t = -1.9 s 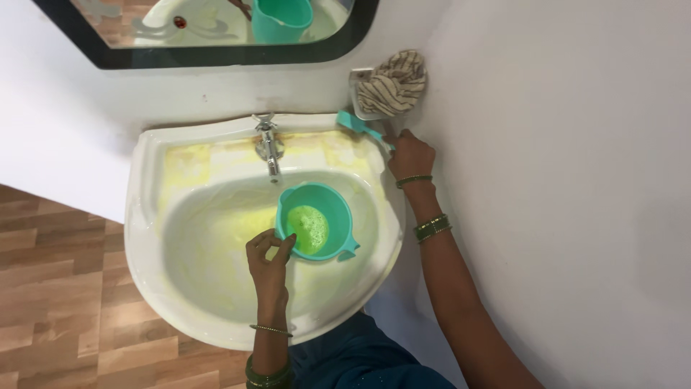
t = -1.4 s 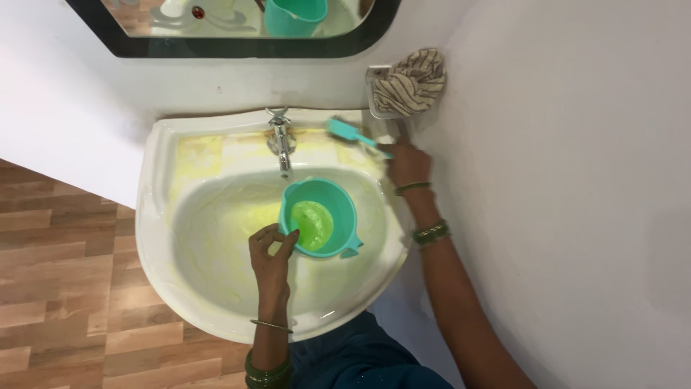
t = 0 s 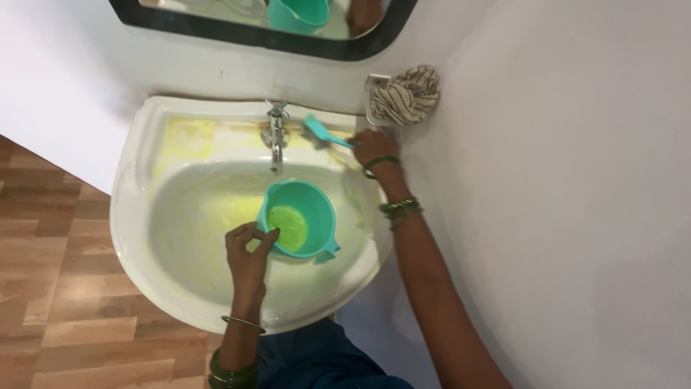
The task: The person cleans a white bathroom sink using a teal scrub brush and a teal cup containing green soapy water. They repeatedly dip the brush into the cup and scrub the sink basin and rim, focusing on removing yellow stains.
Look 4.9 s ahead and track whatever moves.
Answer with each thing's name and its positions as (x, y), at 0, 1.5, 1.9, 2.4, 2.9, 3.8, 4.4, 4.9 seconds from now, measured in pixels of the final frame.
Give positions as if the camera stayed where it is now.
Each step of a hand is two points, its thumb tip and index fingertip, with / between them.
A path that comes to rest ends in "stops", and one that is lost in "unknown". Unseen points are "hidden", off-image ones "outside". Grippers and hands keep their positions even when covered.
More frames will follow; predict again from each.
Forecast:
teal plastic cup: (299, 219) (286, 229) (271, 222) (276, 220) (285, 217) (261, 218) (258, 214) (279, 224)
teal scrub brush: (328, 135) (354, 146) (303, 138) (349, 141) (349, 146) (289, 168) (344, 178) (366, 188)
left hand: (277, 233)/(268, 241) (263, 246)/(253, 254) (252, 241)/(242, 250) (257, 239)/(246, 246) (266, 236)/(249, 238) (241, 236)/(229, 243) (234, 228)/(223, 231) (254, 233)/(241, 228)
right hand: (359, 145)/(347, 140) (376, 164)/(371, 154) (326, 158)/(324, 147) (367, 161)/(365, 151) (363, 171)/(359, 158) (301, 204)/(303, 187) (343, 211)/(350, 197) (377, 226)/(378, 206)

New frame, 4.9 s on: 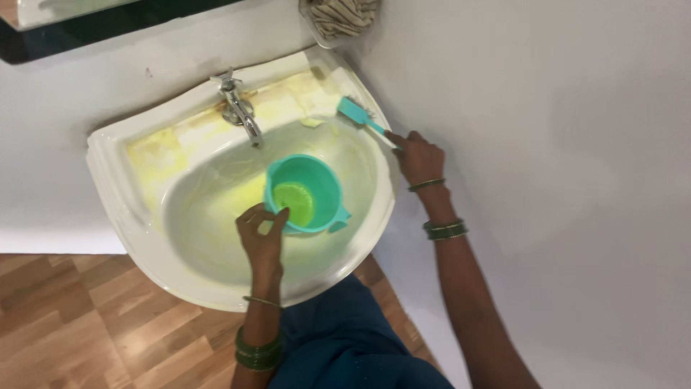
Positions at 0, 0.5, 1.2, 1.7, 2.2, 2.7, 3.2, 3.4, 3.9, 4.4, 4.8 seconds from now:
teal plastic cup: (304, 193) (323, 191) (323, 219) (308, 255) (302, 259) (308, 251) (276, 264) (238, 269) (172, 253) (165, 242) (182, 227)
teal scrub brush: (367, 120) (403, 145) (412, 182) (383, 244) (381, 208) (386, 188) (354, 174) (329, 147) (267, 196) (279, 159) (287, 154)
left hand: (287, 212)/(271, 214) (304, 214)/(278, 206) (311, 255)/(309, 267) (293, 294)/(294, 305) (285, 297)/(288, 306) (292, 287)/(284, 296) (260, 304)/(263, 313) (223, 311)/(225, 322) (149, 296)/(153, 305) (142, 280)/(141, 288) (158, 263)/(158, 278)
right hand: (395, 151)/(387, 132) (422, 182)/(420, 161) (436, 216)/(431, 198) (417, 275)/(406, 255) (409, 240)/(401, 222) (410, 216)/(401, 201) (379, 189)/(371, 180) (355, 171)/(351, 161) (293, 208)/(287, 194) (311, 160)/(306, 152) (324, 160)/(319, 151)

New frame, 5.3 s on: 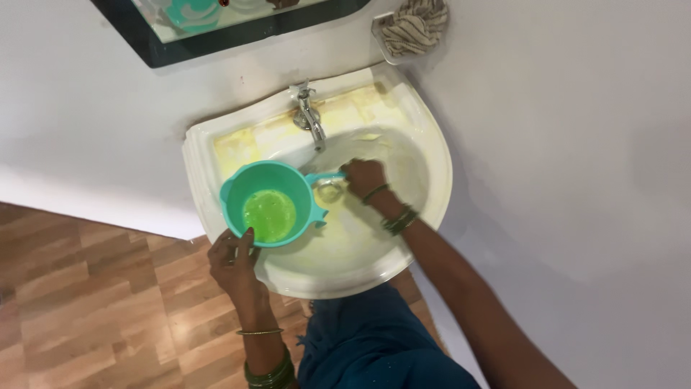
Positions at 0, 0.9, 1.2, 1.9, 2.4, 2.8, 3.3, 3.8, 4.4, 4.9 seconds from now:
teal plastic cup: (268, 203) (343, 212) (347, 207) (278, 245) (289, 238) (289, 239) (293, 238) (296, 238) (297, 228) (306, 219)
teal scrub brush: (324, 176) (365, 221) (372, 195) (302, 170) (314, 181) (330, 159) (289, 180) (275, 194) (315, 159) (351, 146)
left hand: (250, 233)/(248, 245) (335, 236)/(334, 249) (339, 232)/(337, 244) (282, 279)/(287, 290) (289, 275)/(293, 284) (289, 277)/(289, 286) (292, 273)/(295, 283) (293, 272)/(298, 282) (294, 263)/(298, 274) (302, 254)/(305, 265)
right hand: (349, 178)/(345, 175) (397, 212)/(386, 208) (414, 186)/(401, 177) (345, 162)/(326, 162) (346, 174)/(334, 173) (369, 159)/(352, 153) (333, 181)/(316, 175) (316, 187)/(301, 183) (356, 167)/(343, 158) (395, 157)/(380, 147)

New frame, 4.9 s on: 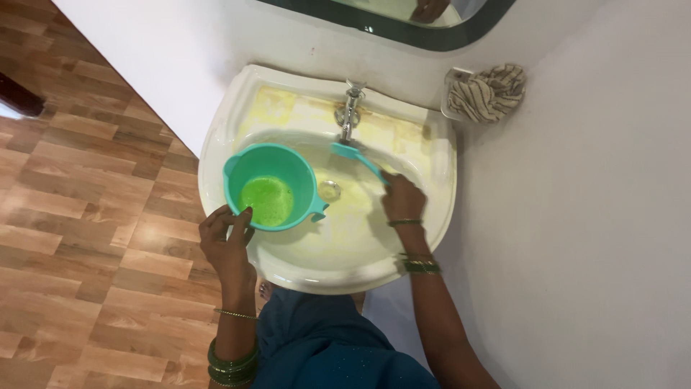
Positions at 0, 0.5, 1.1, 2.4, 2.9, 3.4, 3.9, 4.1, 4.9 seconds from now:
teal plastic cup: (271, 187) (283, 187) (242, 193) (244, 189) (229, 166) (221, 161) (218, 171) (214, 171) (245, 192)
teal scrub brush: (357, 156) (381, 186) (311, 155) (330, 119) (301, 118) (328, 106) (273, 95) (267, 122) (266, 114)
left hand: (248, 212)/(245, 224) (261, 212)/(257, 220) (220, 221)/(219, 231) (219, 216)/(216, 223) (200, 187)/(198, 196) (191, 180)/(189, 187) (186, 187)/(182, 197) (181, 187)/(178, 198) (218, 216)/(216, 223)
right hand: (388, 188)/(381, 172) (406, 200)/(402, 196) (347, 178)/(335, 165) (347, 146)/(345, 141) (327, 146)/(322, 140) (342, 125)/(345, 128) (295, 110)/(292, 105) (301, 138)/(295, 130) (294, 121)/(288, 119)

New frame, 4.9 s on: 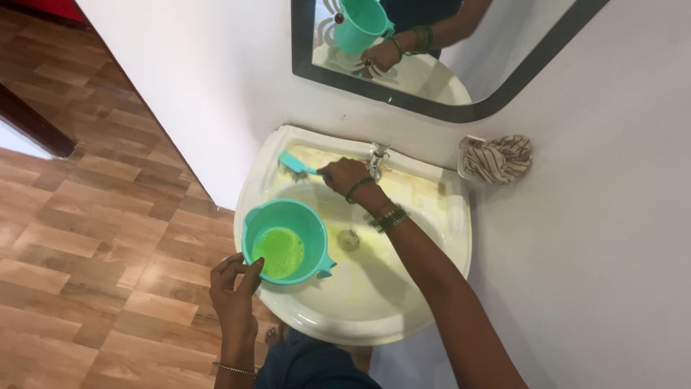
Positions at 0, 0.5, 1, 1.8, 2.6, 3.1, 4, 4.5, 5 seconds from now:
teal plastic cup: (285, 241) (313, 253) (320, 254) (323, 255) (322, 249) (326, 248) (327, 245) (326, 246) (332, 239)
teal scrub brush: (301, 168) (313, 167) (327, 150) (302, 156) (355, 159) (322, 153) (309, 172) (325, 151) (361, 198)
left hand: (260, 264)/(256, 270) (290, 275)/(289, 284) (297, 277)/(295, 287) (300, 275)/(297, 284) (299, 271)/(297, 282) (301, 270)/(298, 278) (304, 265)/(299, 272) (304, 263)/(301, 272) (311, 253)/(303, 261)
right hand: (326, 175)/(320, 172) (342, 177)/(337, 175) (348, 161)/(344, 161) (324, 165)/(320, 164) (373, 163)/(374, 162) (346, 168)/(340, 163) (335, 190)/(324, 180) (344, 163)/(342, 164) (386, 220)/(377, 210)

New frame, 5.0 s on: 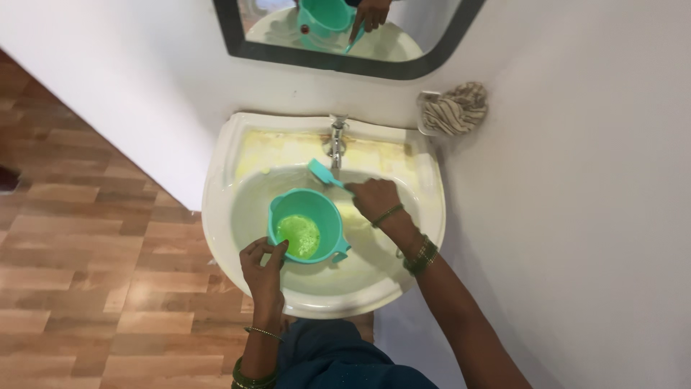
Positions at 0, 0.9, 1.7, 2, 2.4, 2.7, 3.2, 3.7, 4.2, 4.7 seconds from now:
teal plastic cup: (306, 226) (311, 208) (309, 213) (308, 215) (313, 221) (336, 219) (351, 226) stops
teal scrub brush: (329, 178) (344, 152) (371, 152) (346, 153) (352, 165) (390, 152) (414, 170) (406, 179) (404, 171) (400, 173)
left hand: (286, 243)/(280, 253) (289, 220)/(280, 228) (286, 224)/(278, 232) (286, 228)/(280, 237) (292, 237)/(280, 241) (316, 236)/(306, 243) (332, 243)/(325, 252) (333, 246)/(326, 256) (331, 244)/(321, 249) (333, 245)/(327, 255)
right hand: (358, 196)/(347, 187) (353, 175)/(357, 169) (374, 172)/(379, 174) (355, 179)/(357, 181) (361, 194)/(362, 186) (405, 172)/(408, 168) (424, 193)/(428, 187) (416, 202)/(421, 194) (410, 194)/(415, 188) (406, 197)/(411, 191)

